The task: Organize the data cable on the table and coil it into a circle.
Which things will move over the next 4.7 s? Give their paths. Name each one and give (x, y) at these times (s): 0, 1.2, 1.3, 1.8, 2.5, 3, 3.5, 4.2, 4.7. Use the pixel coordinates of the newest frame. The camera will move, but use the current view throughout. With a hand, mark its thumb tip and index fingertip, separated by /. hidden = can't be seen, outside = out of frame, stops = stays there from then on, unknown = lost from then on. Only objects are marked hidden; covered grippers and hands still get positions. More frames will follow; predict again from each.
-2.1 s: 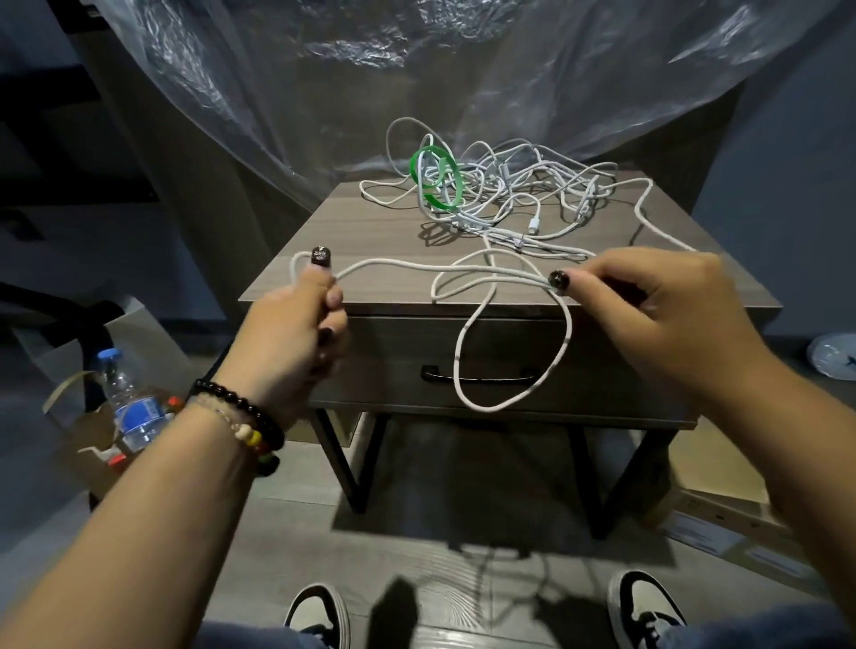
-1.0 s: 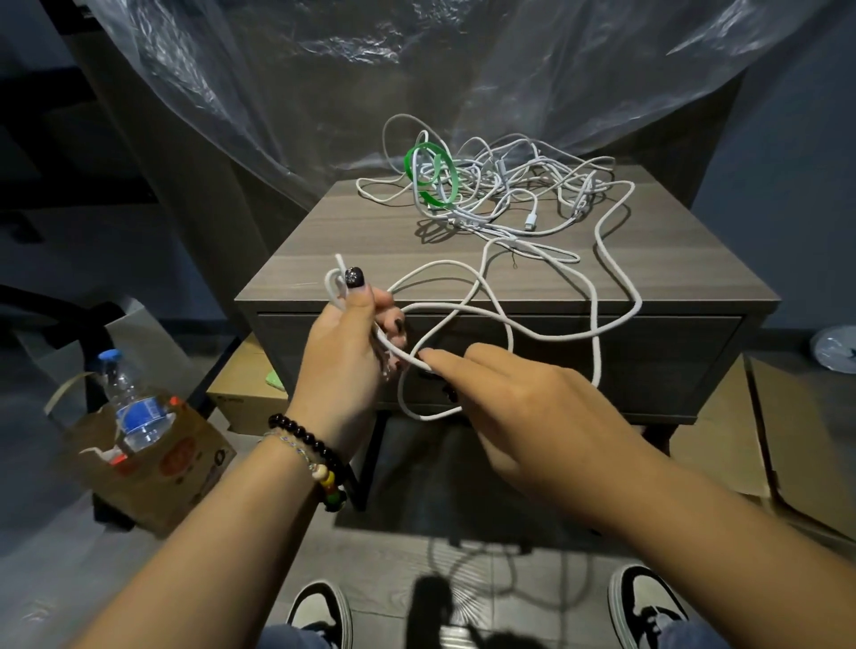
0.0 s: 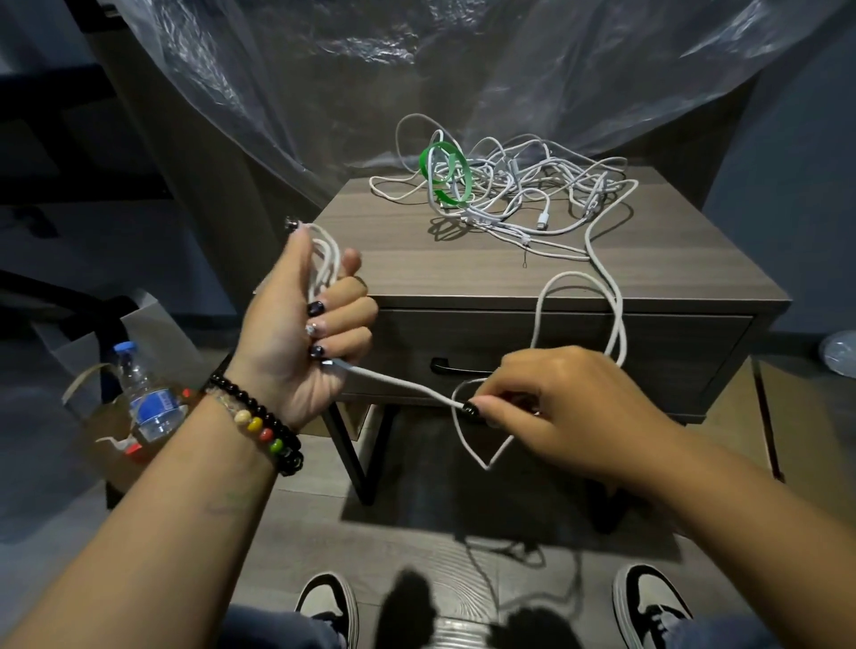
long white data cable: (368, 373) (447, 379) (450, 384) (445, 371) (469, 388) (421, 339) (398, 377) (397, 369) (369, 395)
left hand: (312, 227)/(355, 260) (452, 331)/(456, 393) (466, 339)/(464, 396) (473, 405)/(495, 399) (488, 389)/(470, 412) (396, 292)/(409, 337) (372, 294)/(394, 329) (379, 293)/(401, 324) (376, 284)/(381, 324)
right hand: (470, 398)/(471, 409) (504, 388)/(501, 385) (503, 389)/(500, 385) (511, 376)/(500, 372) (520, 342)/(516, 360) (488, 403)/(459, 411) (471, 428)/(436, 409) (462, 427)/(440, 418) (485, 449)/(484, 455)

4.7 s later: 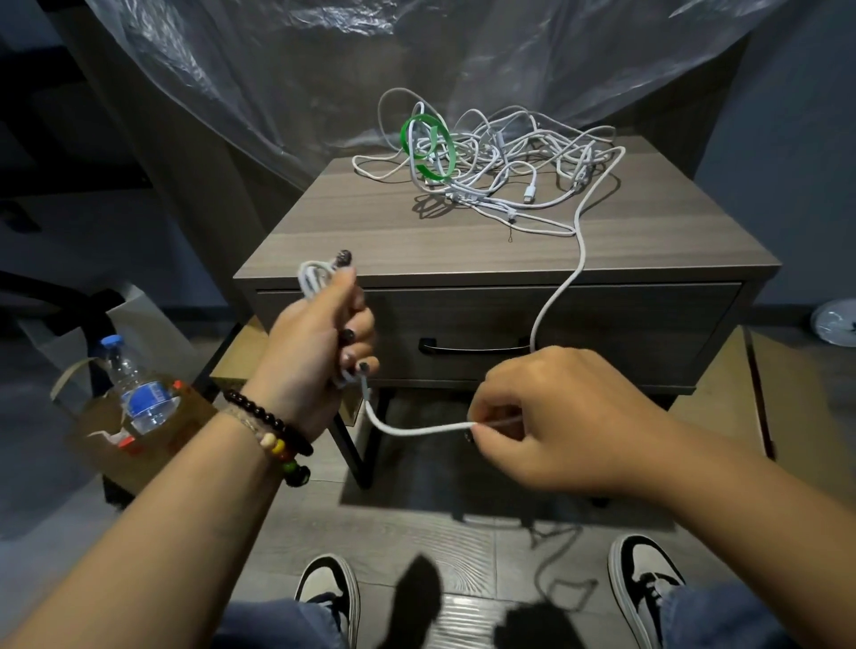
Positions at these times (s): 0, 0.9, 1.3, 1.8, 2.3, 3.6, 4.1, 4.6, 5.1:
long white data cable: (350, 375) (444, 369) (443, 376) (456, 397) (457, 407) (374, 341) (330, 347) (410, 371) (447, 384)
left hand: (355, 261)/(360, 302) (501, 435)/(497, 411) (495, 437)/(498, 414) (501, 451)/(490, 431) (474, 341)/(512, 412) (339, 260)/(380, 297) (278, 256)/(319, 293) (413, 284)/(436, 337) (484, 337)/(513, 366)
right hand: (469, 424)/(470, 431) (480, 365)/(468, 346) (480, 382)/(460, 351) (467, 390)/(478, 379) (480, 343)/(484, 337) (457, 374)/(432, 370) (462, 401)/(422, 378) (489, 350)/(490, 337) (487, 349)/(488, 337)

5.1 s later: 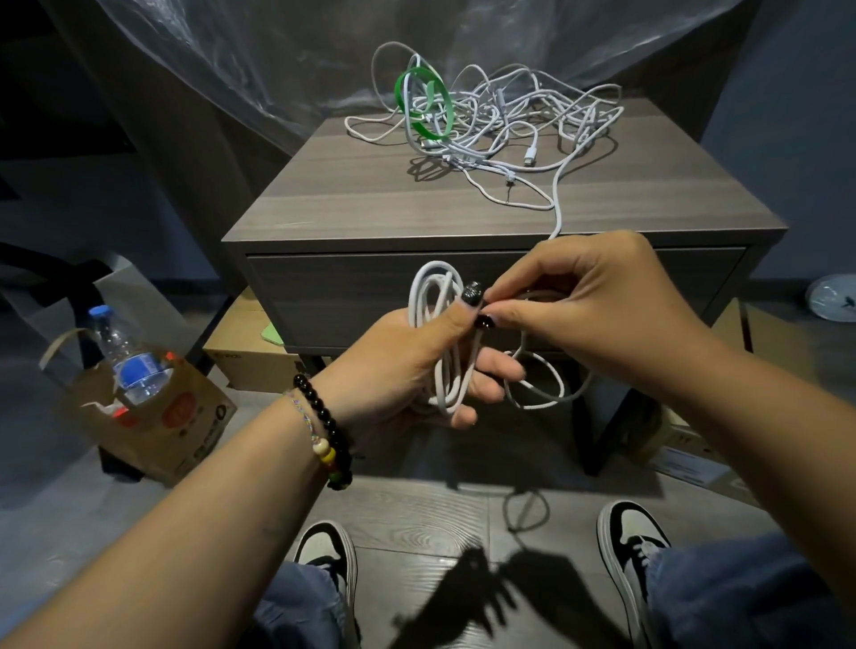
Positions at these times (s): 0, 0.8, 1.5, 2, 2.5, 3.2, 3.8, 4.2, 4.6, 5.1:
long white data cable: (443, 345) (362, 263) (420, 284) (385, 300) (359, 293) (393, 323) (414, 343) (442, 311) (457, 332) (396, 322)
left hand: (482, 296)/(511, 327) (398, 257)/(431, 282) (457, 276)/(483, 315) (350, 229)/(397, 260) (319, 225)/(371, 250) (416, 252)/(423, 319) (447, 276)/(458, 325) (484, 306)/(502, 339) (481, 346)/(464, 373) (418, 254)/(433, 301)
right hand: (485, 311)/(486, 297) (521, 256)/(513, 283) (452, 325)/(442, 333) (432, 376)/(375, 362) (439, 408)/(380, 403) (498, 330)/(496, 348) (548, 284)/(532, 313) (540, 312)/(531, 330) (512, 315)/(502, 333) (503, 275)/(478, 276)

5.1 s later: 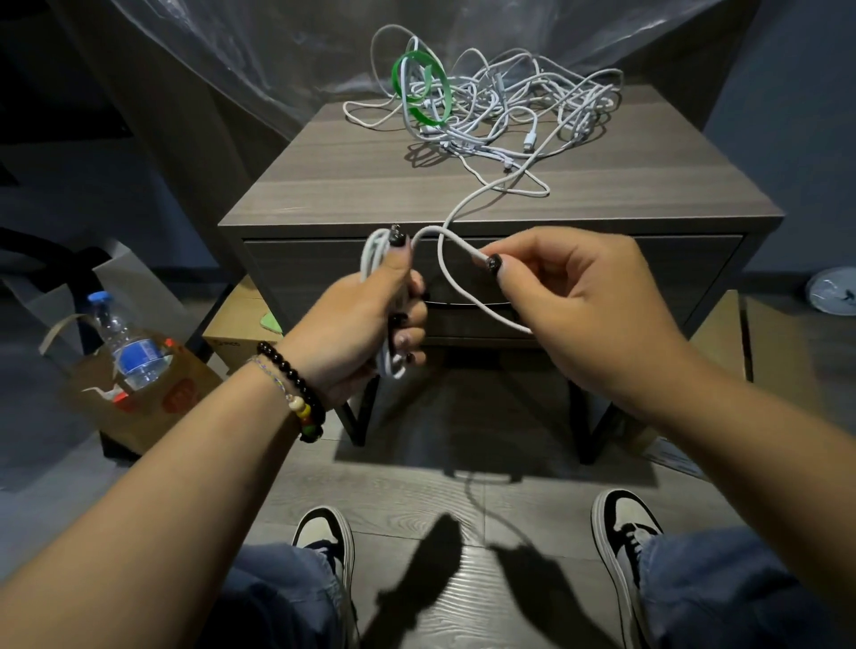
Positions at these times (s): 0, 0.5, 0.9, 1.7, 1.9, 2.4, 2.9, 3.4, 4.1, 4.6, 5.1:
long white data cable: (391, 305) (423, 316) (348, 281) (333, 274) (278, 254) (383, 311) (430, 347) (438, 306) (405, 254) (429, 274) (335, 136)
left hand: (413, 237)/(428, 285) (425, 238)/(464, 288) (309, 218)/(357, 247) (290, 206)/(339, 238) (223, 187)/(279, 216) (384, 228)/(412, 290) (451, 266)/(473, 333) (435, 216)/(471, 272) (438, 246)/(456, 244) (495, 338)/(483, 278) (389, 147)/(410, 159)
right hand: (497, 259)/(472, 259) (452, 305)/(430, 282) (420, 359)/(387, 347) (449, 334)/(450, 360) (474, 322)/(470, 347) (483, 328)/(485, 334) (492, 303)/(492, 305) (511, 270)/(512, 261) (460, 271)/(427, 231) (439, 271)/(423, 262) (500, 126)/(485, 126)

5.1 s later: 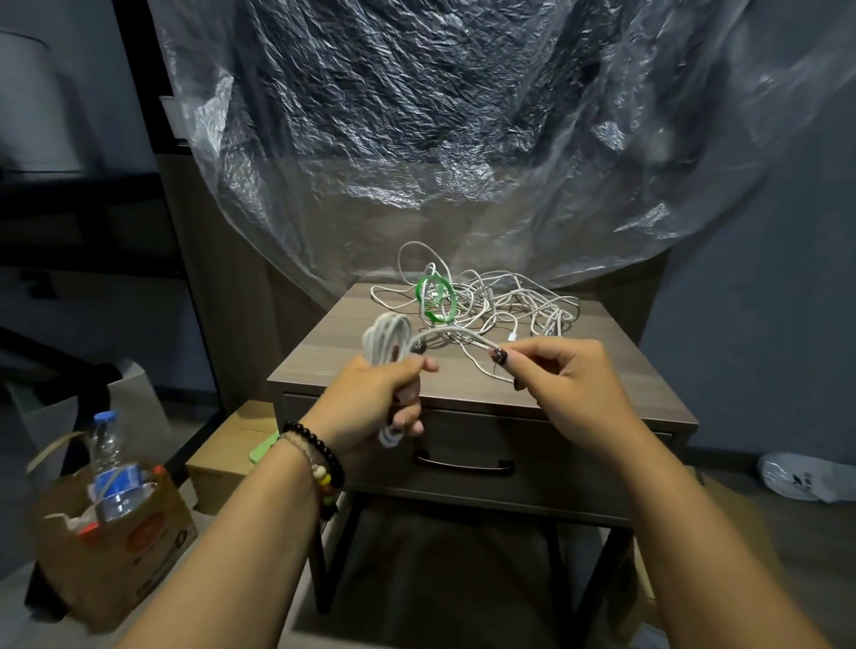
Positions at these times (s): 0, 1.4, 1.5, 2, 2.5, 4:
long white data cable: (389, 348) (398, 312) (402, 315) (389, 321) (364, 322) (345, 321)
tangle of white cables with green ring: (484, 305) (484, 305) (484, 305) (484, 305) (484, 305) (467, 302)
left hand: (424, 358)/(437, 368) (423, 296)/(434, 304) (425, 298)/(437, 307) (411, 292)/(408, 315) (382, 296)/(378, 327) (354, 296)/(364, 314)
right hand: (498, 355)/(488, 354) (468, 335)/(457, 331) (460, 339)/(448, 335) (456, 362)/(446, 370) (456, 387)/(450, 391) (532, 50)/(535, 82)

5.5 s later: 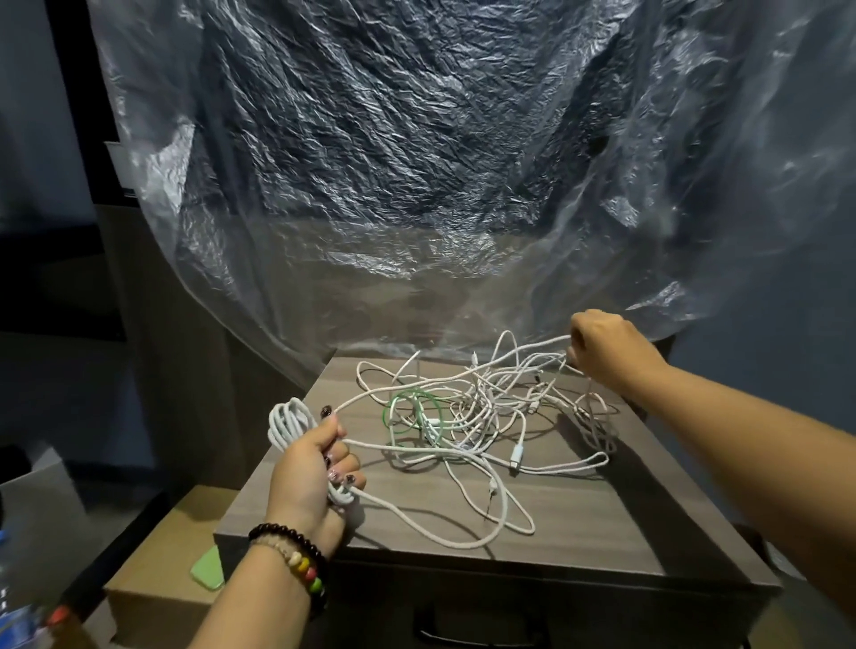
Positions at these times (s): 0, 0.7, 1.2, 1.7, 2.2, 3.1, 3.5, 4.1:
long white data cable: (305, 435) (308, 438) (327, 410) (382, 407) (299, 420) (353, 404) (380, 398) (373, 394)
tangle of white cables with green ring: (481, 408) (463, 380) (467, 400) (472, 417) (461, 411) (455, 389) (472, 428) (479, 453)
left hand: (335, 415)/(339, 432) (338, 428)/(345, 441) (362, 403)/(362, 398) (412, 409)/(413, 409) (340, 414)/(346, 419) (393, 402)/(395, 392) (421, 396)/(433, 396) (425, 397)/(433, 409)
right hand: (576, 342)/(581, 343) (538, 148)/(545, 147) (470, 225)/(521, 240) (448, 380)/(443, 378) (527, 284)/(540, 278) (493, 287)/(492, 275) (446, 384)/(449, 370) (448, 422)/(438, 395)

